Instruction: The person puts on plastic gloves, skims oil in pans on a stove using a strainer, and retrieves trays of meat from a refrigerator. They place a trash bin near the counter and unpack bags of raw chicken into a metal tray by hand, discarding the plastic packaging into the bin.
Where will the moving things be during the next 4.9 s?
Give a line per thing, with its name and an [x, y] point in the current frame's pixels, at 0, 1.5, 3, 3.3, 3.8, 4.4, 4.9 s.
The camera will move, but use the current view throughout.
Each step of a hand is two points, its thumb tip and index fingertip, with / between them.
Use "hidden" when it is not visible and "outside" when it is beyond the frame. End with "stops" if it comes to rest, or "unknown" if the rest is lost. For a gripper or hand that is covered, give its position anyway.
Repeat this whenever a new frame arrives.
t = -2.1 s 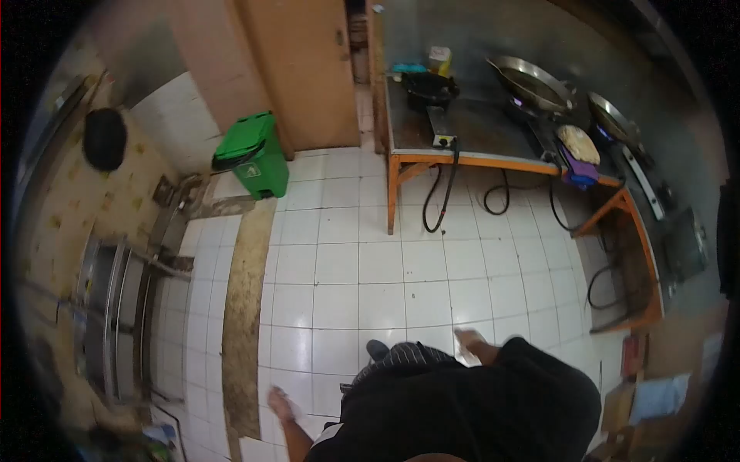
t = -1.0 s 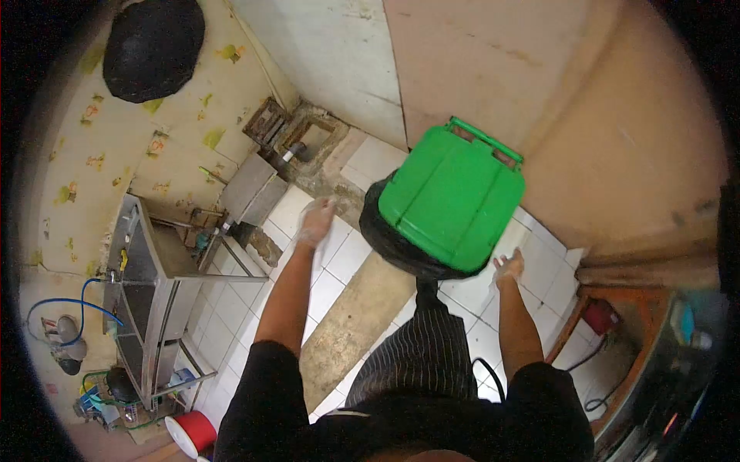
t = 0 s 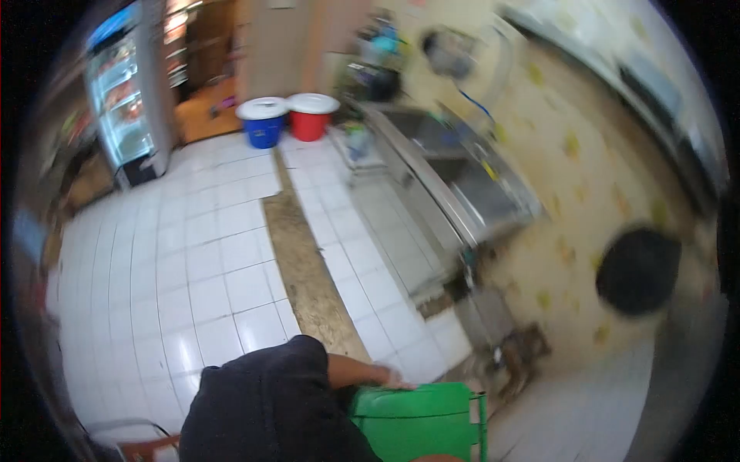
green trash bin with lid: [416, 424] [54, 216] [55, 218] [44, 201] [40, 195] [47, 147] [47, 147]
left hand: [411, 389]/[402, 380] [38, 234]/[45, 246] [48, 221]/[51, 224] [34, 209]/[36, 211] unknown
right hand: [464, 454]/[456, 449] [64, 175]/[69, 184] [63, 190]/[67, 192] [62, 180]/[64, 182] [58, 168]/[59, 170] [75, 130]/[77, 129] [77, 131]/[78, 131]

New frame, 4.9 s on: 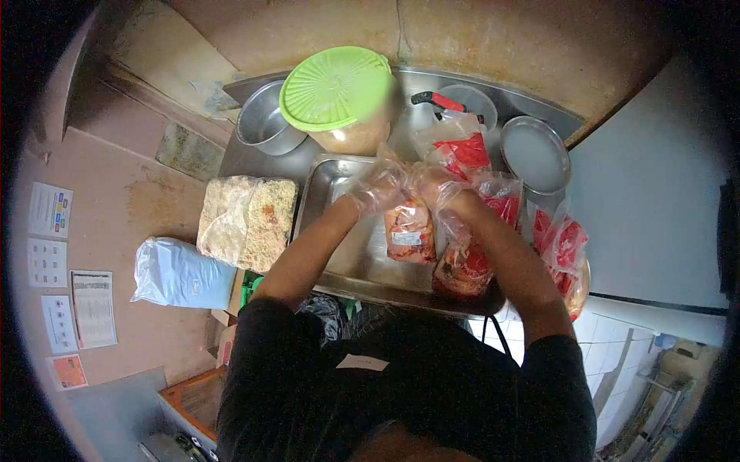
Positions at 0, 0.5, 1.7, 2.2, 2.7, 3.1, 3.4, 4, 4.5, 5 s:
clear bag of raw chicken with white label: [408, 222] [408, 261] [371, 242] [385, 243] [387, 241] [337, 233] [330, 222] stops
raw chicken piece: hidden hidden hidden hidden [402, 220] [392, 250] [399, 236] [379, 248] [388, 235] [394, 216]
left hand: [403, 192]/[406, 185] [383, 268]/[392, 257] [365, 235]/[382, 231] [388, 274]/[381, 219] [382, 254]/[383, 231] [340, 211]/[325, 193] [381, 252]/[389, 240] [373, 252]/[377, 252] [383, 257]/[384, 233] [386, 222]/[389, 222]
right hand: [413, 189]/[413, 183] [412, 279]/[411, 273] [384, 246]/[391, 224] [376, 259]/[382, 234] [393, 244]/[407, 228] [394, 255]/[402, 231] [398, 248]/[404, 232] [372, 262]/[387, 241] [382, 249]/[384, 227] [387, 232]/[389, 209]

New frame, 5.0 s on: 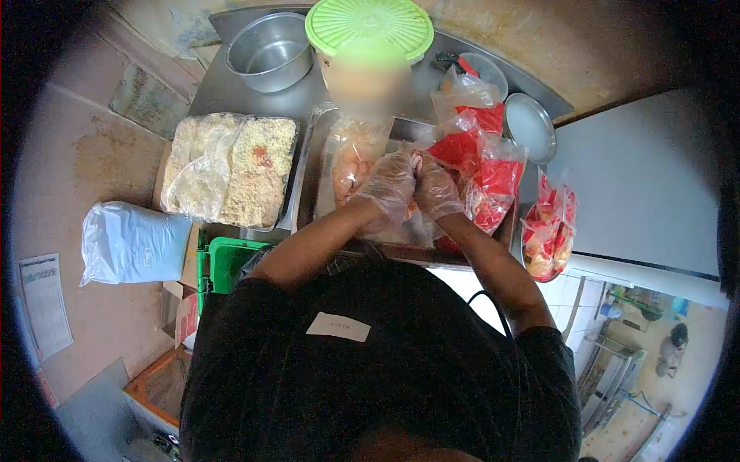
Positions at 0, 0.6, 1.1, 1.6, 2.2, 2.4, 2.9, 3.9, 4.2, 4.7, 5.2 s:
clear bag of raw chicken with white label: [355, 162] [358, 175] [353, 167] [358, 168] [358, 168] [358, 168] [358, 178] [378, 198] [379, 198] [356, 177] [358, 179]
raw chicken piece: hidden [399, 204] [395, 213] [409, 202] [417, 191] [416, 180] [431, 193] stops
raw chicken piece: hidden hidden hidden hidden hidden hidden hidden [386, 184] [388, 189] [428, 186] [405, 190]
left hand: [415, 168]/[413, 169] [368, 174]/[336, 153] [372, 176]/[368, 176] [414, 206]/[413, 193] [417, 197]/[413, 182] [409, 181]/[401, 166] [372, 179]/[347, 161] [381, 211]/[368, 178] [379, 204]/[371, 182] [374, 179]/[360, 164] [416, 196]/[406, 172]
right hand: [413, 178]/[415, 155] [364, 155]/[371, 147] [404, 216]/[395, 204] [406, 219]/[418, 195] [423, 203]/[422, 193] [418, 194]/[427, 181] [365, 155]/[363, 148] [395, 181]/[396, 168] [397, 189]/[393, 174] [437, 181]/[442, 167] [401, 213]/[411, 189]

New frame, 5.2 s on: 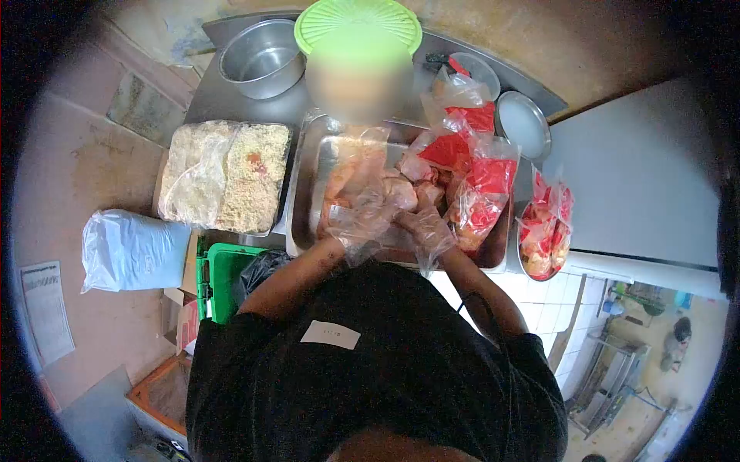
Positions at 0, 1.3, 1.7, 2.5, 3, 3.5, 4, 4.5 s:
clear bag of raw chicken with white label: [351, 177] [351, 177] [349, 183] [345, 182] [345, 182] [349, 186] [338, 190] [333, 179]
raw chicken piece: [398, 192] [404, 203] [398, 209] [395, 195] [406, 199] [389, 208] stops
raw chicken piece: hidden hidden hidden hidden hidden hidden [353, 163] [386, 171]
left hand: [406, 198]/[396, 174] [400, 204]/[392, 189] [357, 182]/[332, 157] [396, 197]/[397, 189] [397, 192]/[397, 188] [357, 178]/[338, 163] [352, 188]/[339, 164] [356, 175]/[342, 163]
right hand: [393, 215]/[403, 191] [407, 210]/[410, 200] [373, 166]/[376, 165] [394, 199]/[389, 186] [399, 196]/[400, 188] [388, 178]/[390, 169] [350, 169]/[343, 165] [391, 181]/[391, 166]

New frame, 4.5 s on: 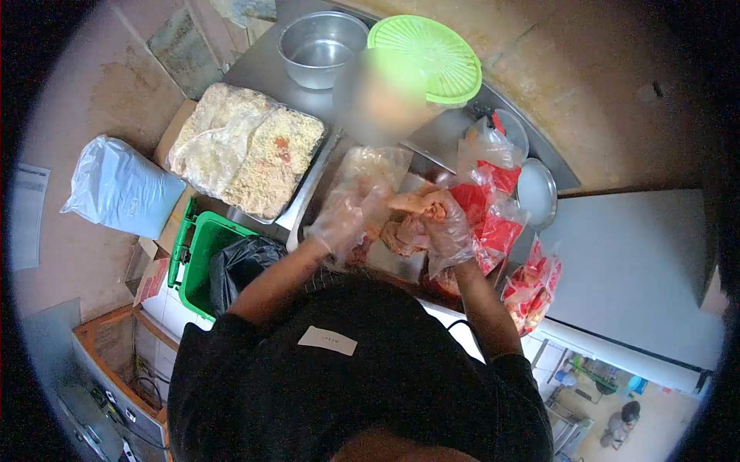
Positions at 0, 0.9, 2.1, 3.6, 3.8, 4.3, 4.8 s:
clear bag of raw chicken with white label: [362, 194] [362, 203] [356, 215] [361, 205] [361, 205] [363, 202] [360, 195]
raw chicken piece: [416, 204] [421, 225] hidden hidden hidden hidden hidden
raw chicken piece: hidden hidden [364, 213] [413, 239] [416, 231] [404, 242] [404, 242]
left hand: [383, 197]/[370, 181] [419, 233]/[425, 208] [354, 234]/[339, 209] [414, 244]/[418, 242] [412, 235]/[414, 227] [360, 227]/[345, 197] [363, 227]/[359, 186]
right hand: [418, 215]/[422, 202] [416, 228]/[421, 221] [370, 206]/[369, 195] [404, 244]/[408, 233] [406, 236]/[408, 232] [401, 196]/[397, 195] [372, 193]/[369, 182]

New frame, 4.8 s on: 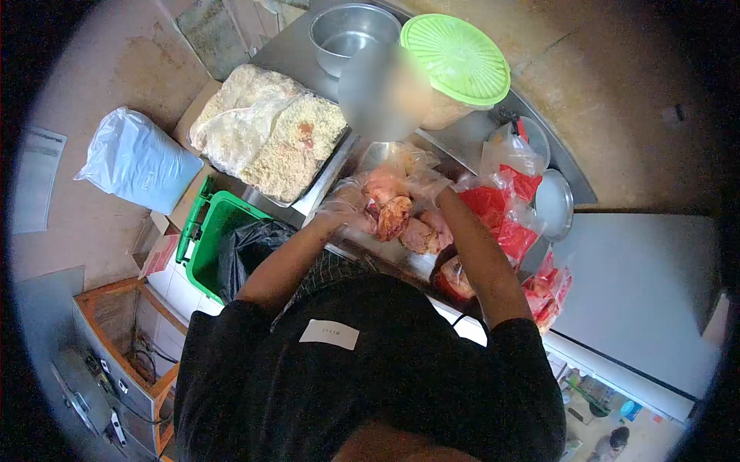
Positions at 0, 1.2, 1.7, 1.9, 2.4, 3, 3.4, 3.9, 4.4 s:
clear bag of raw chicken with white label: [380, 187] [394, 197] [394, 197] [394, 197] [394, 197] [394, 197] [394, 197] [380, 181] [378, 181]
raw chicken piece: [392, 215] [430, 216] [425, 210] [420, 211] [419, 215] [418, 217] [417, 212] [395, 226] [395, 226]
left hand: [380, 220]/[379, 179] [422, 234]/[422, 218] [423, 226]/[419, 210] [424, 235]/[421, 216] [417, 226]/[418, 219] [424, 223]/[423, 221] [422, 222]/[419, 208] [375, 206]/[361, 174] [361, 214]/[357, 203]
right hand: [392, 187]/[390, 176] [424, 231]/[427, 218] [428, 224]/[429, 212] [422, 225]/[423, 207] [415, 218]/[412, 219] [425, 225]/[429, 222] [422, 231]/[429, 222] [395, 177]/[392, 178] [391, 188]/[393, 177]

